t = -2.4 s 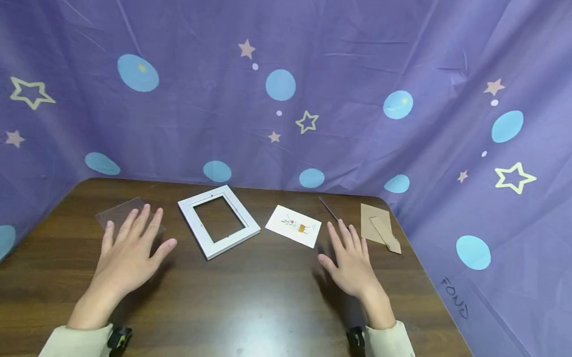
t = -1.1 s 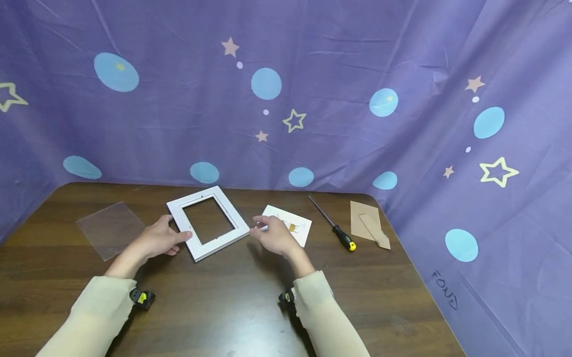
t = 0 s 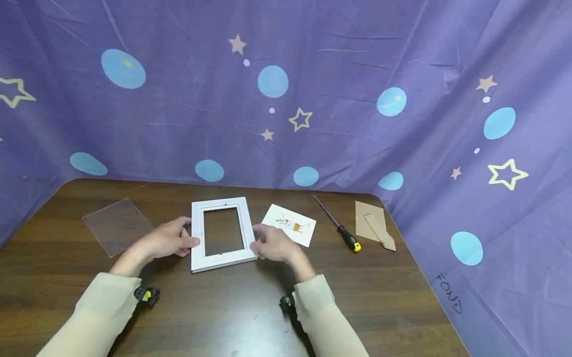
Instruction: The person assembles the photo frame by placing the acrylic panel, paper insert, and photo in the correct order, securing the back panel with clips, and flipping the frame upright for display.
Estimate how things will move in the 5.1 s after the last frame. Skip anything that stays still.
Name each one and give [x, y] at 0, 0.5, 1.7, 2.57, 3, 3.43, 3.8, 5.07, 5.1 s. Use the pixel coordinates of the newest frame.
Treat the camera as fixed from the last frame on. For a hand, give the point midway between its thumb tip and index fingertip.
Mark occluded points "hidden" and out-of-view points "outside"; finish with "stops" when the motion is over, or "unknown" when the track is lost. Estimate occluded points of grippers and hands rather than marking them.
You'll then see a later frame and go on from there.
white photo frame: [223, 232] [226, 236] [229, 237] [228, 237] [230, 237] [235, 238] [242, 240] [246, 244] [246, 244]
left hand: [189, 232] [193, 235] [195, 236] [196, 241] [198, 240] [204, 241] [210, 241] [215, 243] [214, 243]
right hand: [245, 236] [247, 240] [250, 243] [250, 245] [251, 246] [256, 248] [263, 249] stops

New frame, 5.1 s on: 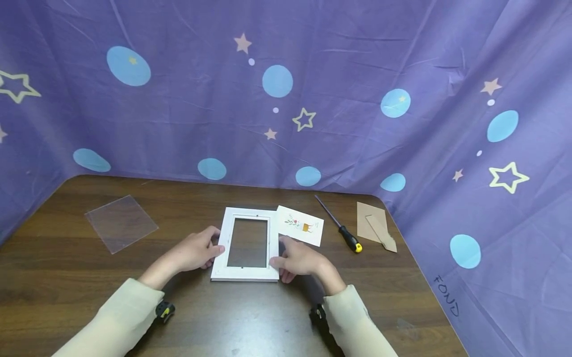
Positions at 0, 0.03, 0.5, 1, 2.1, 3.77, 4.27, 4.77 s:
clear acrylic panel: [122, 223] [122, 223] [122, 223] [120, 223] [118, 225] hidden hidden [169, 211]
left hand: [216, 242] [216, 242] [172, 212] [103, 207] [115, 215] unknown

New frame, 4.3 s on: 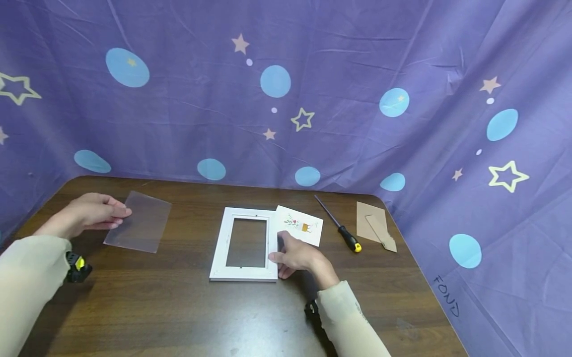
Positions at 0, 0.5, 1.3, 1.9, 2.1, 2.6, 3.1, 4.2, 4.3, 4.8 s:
clear acrylic panel: hidden [168, 212] [222, 227] [243, 235] [245, 236] [247, 237] [247, 239] stops

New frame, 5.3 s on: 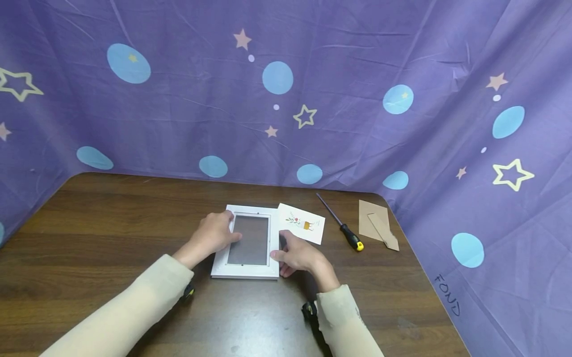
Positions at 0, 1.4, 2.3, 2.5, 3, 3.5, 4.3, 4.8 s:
left hand: [230, 228] [223, 225] [220, 234] stops
right hand: [269, 243] [268, 243] [268, 243] [268, 243] [272, 233] [280, 224] [286, 227] [287, 228]

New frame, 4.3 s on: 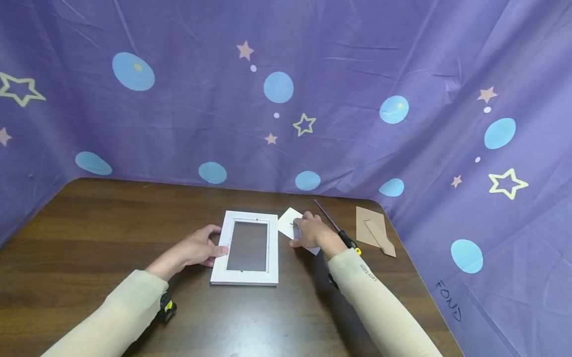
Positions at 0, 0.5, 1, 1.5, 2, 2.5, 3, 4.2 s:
illustrated photo card: [299, 230] [300, 232] [301, 235] [305, 231] [307, 221] [288, 211] [260, 235] [248, 245]
right hand: [285, 233] [286, 234] [288, 237] [295, 234] [302, 227] [292, 208] [267, 229] [260, 238]

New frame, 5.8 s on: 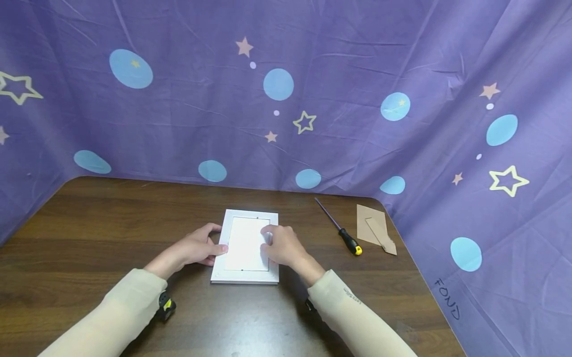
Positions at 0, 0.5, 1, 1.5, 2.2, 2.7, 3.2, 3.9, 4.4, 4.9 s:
right hand: [256, 238] [257, 239] [257, 240] [272, 224] [333, 202] [359, 211] [368, 224] [370, 227] [371, 232] [372, 232]

